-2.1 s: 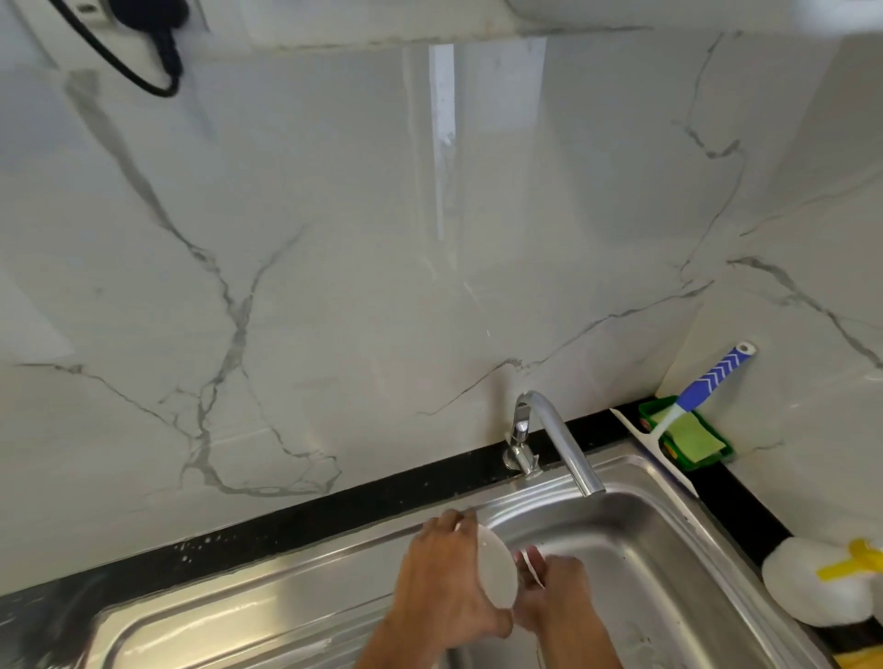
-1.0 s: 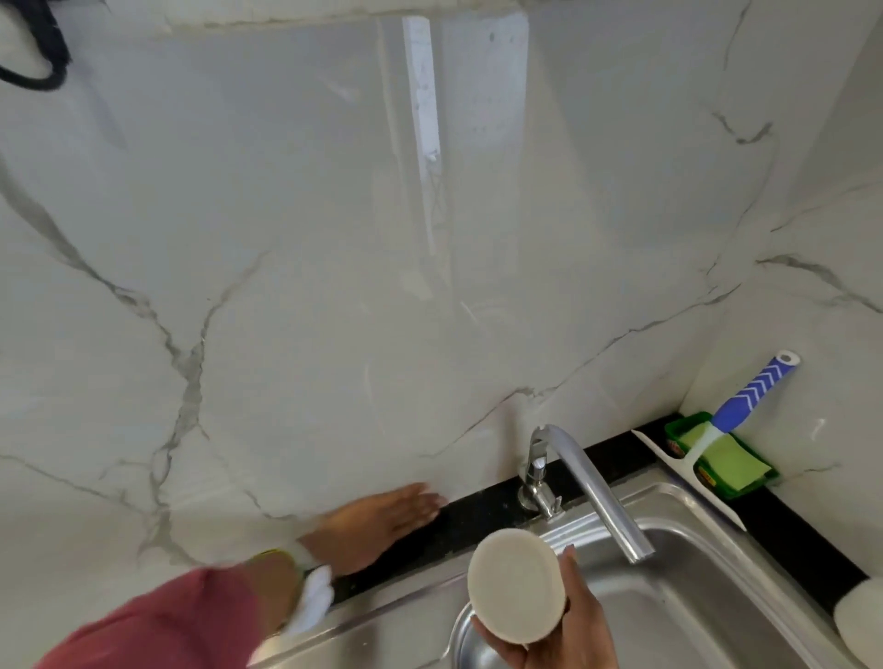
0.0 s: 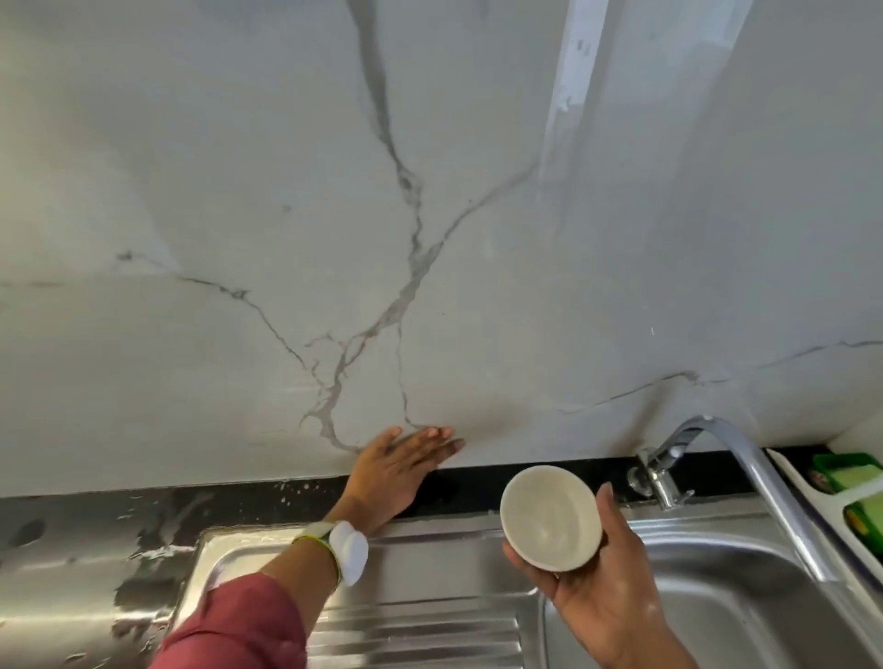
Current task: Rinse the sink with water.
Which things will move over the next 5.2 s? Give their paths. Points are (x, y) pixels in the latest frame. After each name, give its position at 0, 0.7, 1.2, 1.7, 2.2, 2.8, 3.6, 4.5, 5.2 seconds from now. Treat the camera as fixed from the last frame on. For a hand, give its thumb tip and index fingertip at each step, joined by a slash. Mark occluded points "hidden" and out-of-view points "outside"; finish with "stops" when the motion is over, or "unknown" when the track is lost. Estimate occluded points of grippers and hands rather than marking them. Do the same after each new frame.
small white cup with patterned outside: (550, 519) (451, 455) (519, 489) (516, 488) (523, 502) (526, 480) (552, 571) (692, 659) outside
left hand: (412, 464)/(460, 438) (424, 430)/(432, 428) (426, 412)/(438, 408) (251, 364)/(309, 419) (448, 432)/(490, 416) (468, 483)/(496, 458) (252, 560)/(222, 492) (596, 616)/(610, 597) outside/(389, 603)
right hand: (600, 484)/(551, 493) (486, 408)/(480, 415) (549, 465)/(522, 468) (554, 461)/(532, 470) (571, 475)/(544, 485) (557, 433)/(557, 461) (583, 538)/(578, 544) (734, 626)/(707, 622) outside

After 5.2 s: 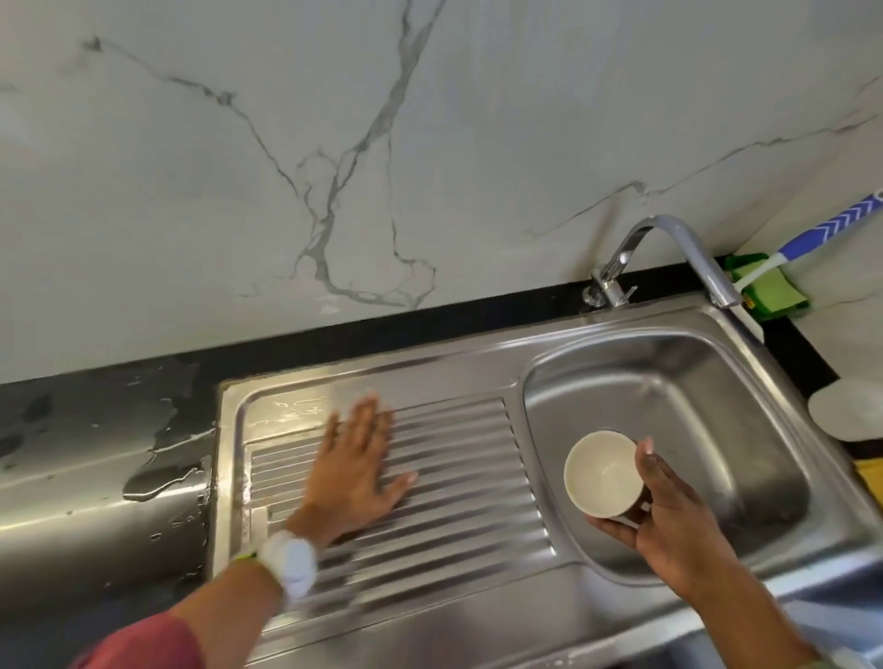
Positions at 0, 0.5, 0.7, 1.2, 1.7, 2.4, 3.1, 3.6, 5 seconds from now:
small white cup with patterned outside: (604, 475) (628, 512) (641, 522) (708, 467) (719, 395) (654, 368) (654, 372) (644, 376) (709, 396)
chrome tap handle: (620, 298) (620, 298) (620, 298) (620, 298) (614, 299) (614, 299) (603, 306) (609, 307) (635, 299)
left hand: (429, 468)/(402, 407) (429, 545)/(419, 470) outside/(299, 543) (682, 528)/(643, 518) (626, 293)/(630, 287) (625, 295)/(635, 295) (597, 309)/(601, 310) (599, 310)/(606, 319) (738, 425)/(712, 338)
right hand: (646, 449)/(615, 449) (667, 487)/(640, 481) (680, 497)/(652, 489) (755, 439)/(721, 439) (756, 372)/(724, 386) (686, 344)/(653, 363) (692, 351)/(649, 365) (680, 357)/(640, 369) (723, 376)/(693, 388)

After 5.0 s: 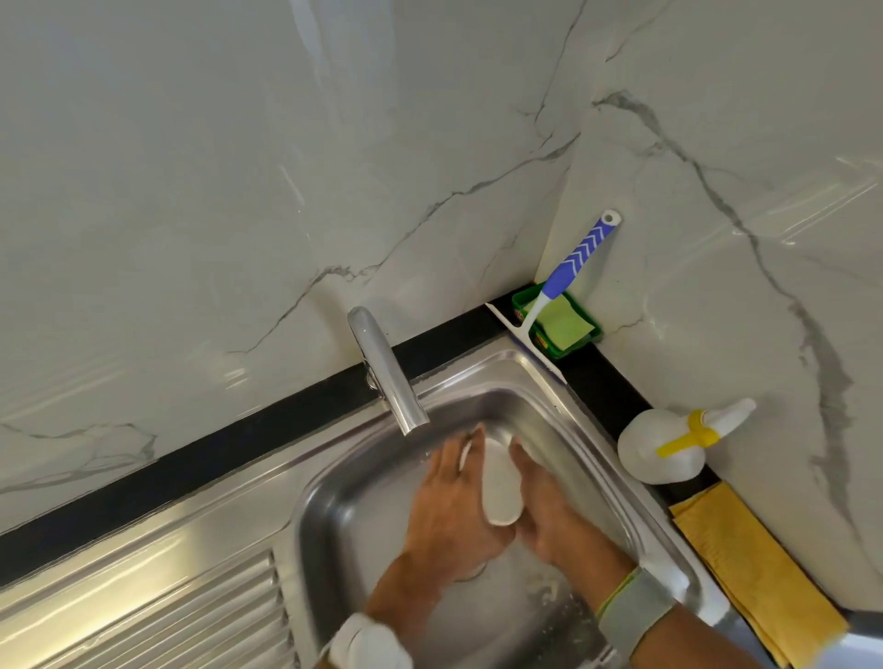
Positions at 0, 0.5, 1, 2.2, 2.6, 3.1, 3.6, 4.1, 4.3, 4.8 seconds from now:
small white cup with patterned outside: (498, 481) (338, 546) (428, 576) (420, 472) (422, 472) (429, 481) (433, 500) (429, 478) (427, 501) outside
left hand: (518, 524)/(477, 420) (365, 581)/(309, 483) (452, 617)/(410, 503) (385, 395)/(382, 392) (382, 392)/(375, 385) (370, 408)/(365, 411) (368, 411)/(363, 413) (421, 400)/(399, 389) (432, 540)/(390, 440) outside

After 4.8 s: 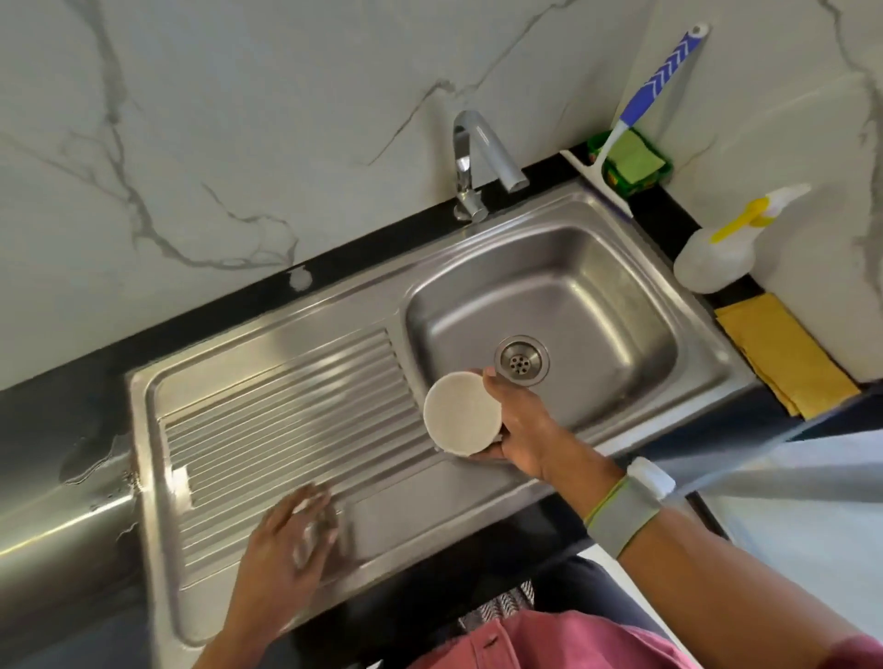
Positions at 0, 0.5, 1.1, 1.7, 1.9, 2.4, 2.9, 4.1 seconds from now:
small white cup with patterned outside: (462, 414) (348, 523) (468, 473) (633, 351) (635, 304) (585, 289) (513, 253) (511, 289)
chrome tap handle: (476, 210) (476, 210) (476, 210) (476, 210) (476, 210) (476, 210) (464, 189) (464, 221)
left hand: (328, 540)/(320, 504) (352, 573)/(332, 509) (495, 514)/(488, 442) (610, 388)/(607, 385) (637, 305)/(627, 286) (473, 227)/(468, 220) (476, 193)/(478, 197) (455, 224)/(458, 227)
right hand: (481, 379)/(461, 385) (373, 478)/(349, 479) (496, 433)/(478, 427) (622, 367)/(612, 348) (625, 321)/(614, 304) (598, 258)/(586, 259) (545, 220)/(537, 239) (536, 269)/(522, 281)

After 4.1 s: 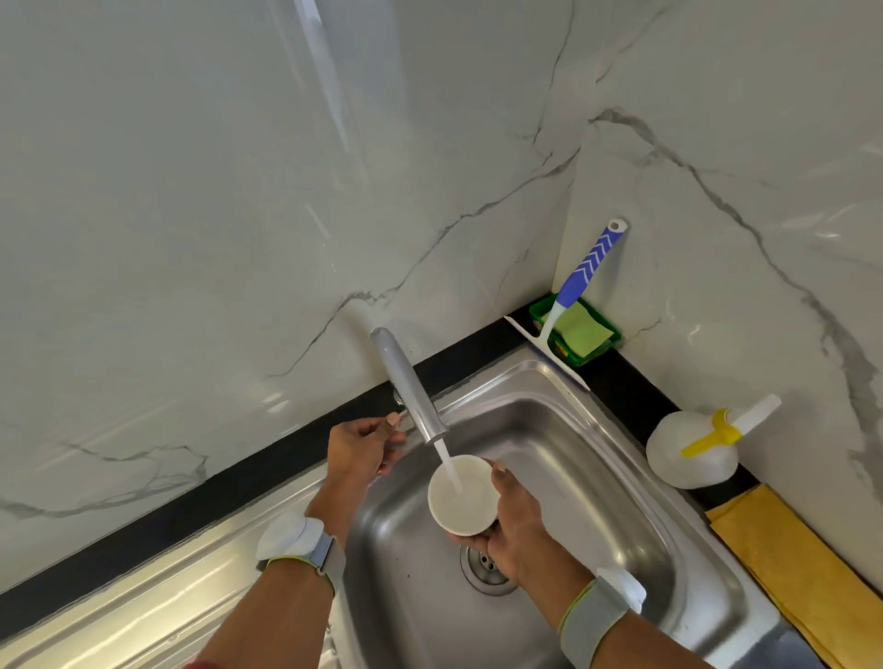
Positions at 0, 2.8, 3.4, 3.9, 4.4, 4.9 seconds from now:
small white cup with patterned outside: (464, 495) (490, 622) (500, 485) (471, 469) (452, 480) (455, 485)
chrome tap handle: (404, 411) hidden (433, 395) (421, 389) hidden hidden
left hand: (391, 424)/(395, 427) (495, 651)/(483, 515) (528, 508)/(466, 426) (420, 398)/(410, 404) (406, 407)/(403, 404) (396, 420)/(397, 420)
right hand: (490, 470)/(477, 479) (586, 595)/(622, 628) (526, 436)/(478, 468) (491, 427)/(473, 448) (476, 440)/(449, 461) (477, 446)/(453, 466)

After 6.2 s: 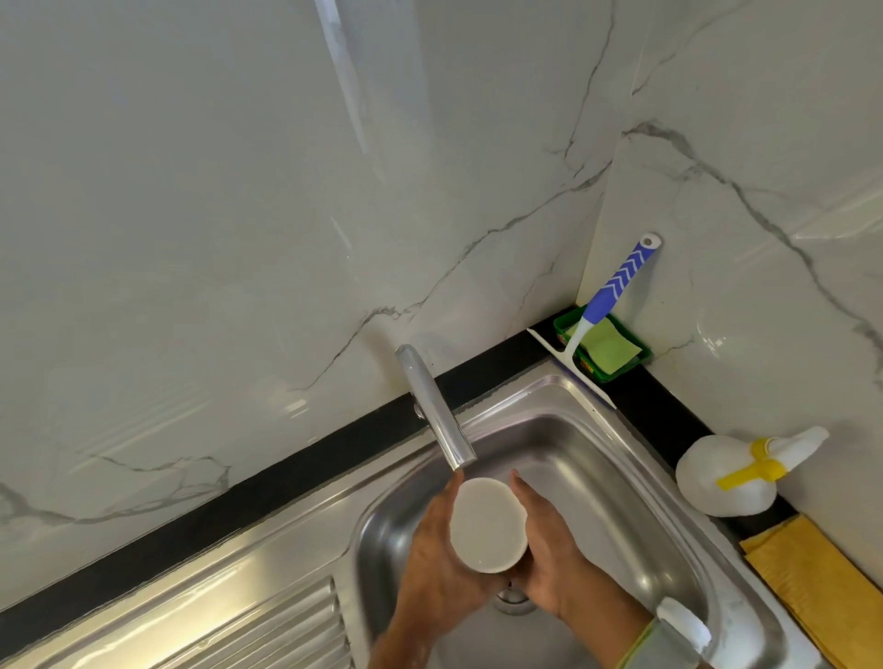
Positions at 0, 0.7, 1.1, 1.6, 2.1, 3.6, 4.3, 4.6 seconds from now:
small white cup with patterned outside: (488, 526) (377, 395) (374, 450) (482, 504) (498, 478) (477, 528) (471, 518) (438, 560)
chrome tap handle: hidden hidden (428, 426) (428, 426) (428, 426) (421, 430) (444, 412) (430, 428)
left hand: (532, 579)/(465, 469) (393, 477)/(375, 361) (388, 514)/(356, 400) (462, 483)/(470, 472) (426, 459)/(430, 447) (408, 436)/(415, 441) (443, 421)/(443, 422) (379, 548)/(360, 520)
right hand: (505, 478)/(484, 504) (405, 360)/(400, 379) (410, 337)/(405, 392) (481, 460)/(479, 468) (504, 442)/(500, 449) (493, 487)/(480, 509) (485, 478)/(473, 496) (433, 573)/(434, 519)

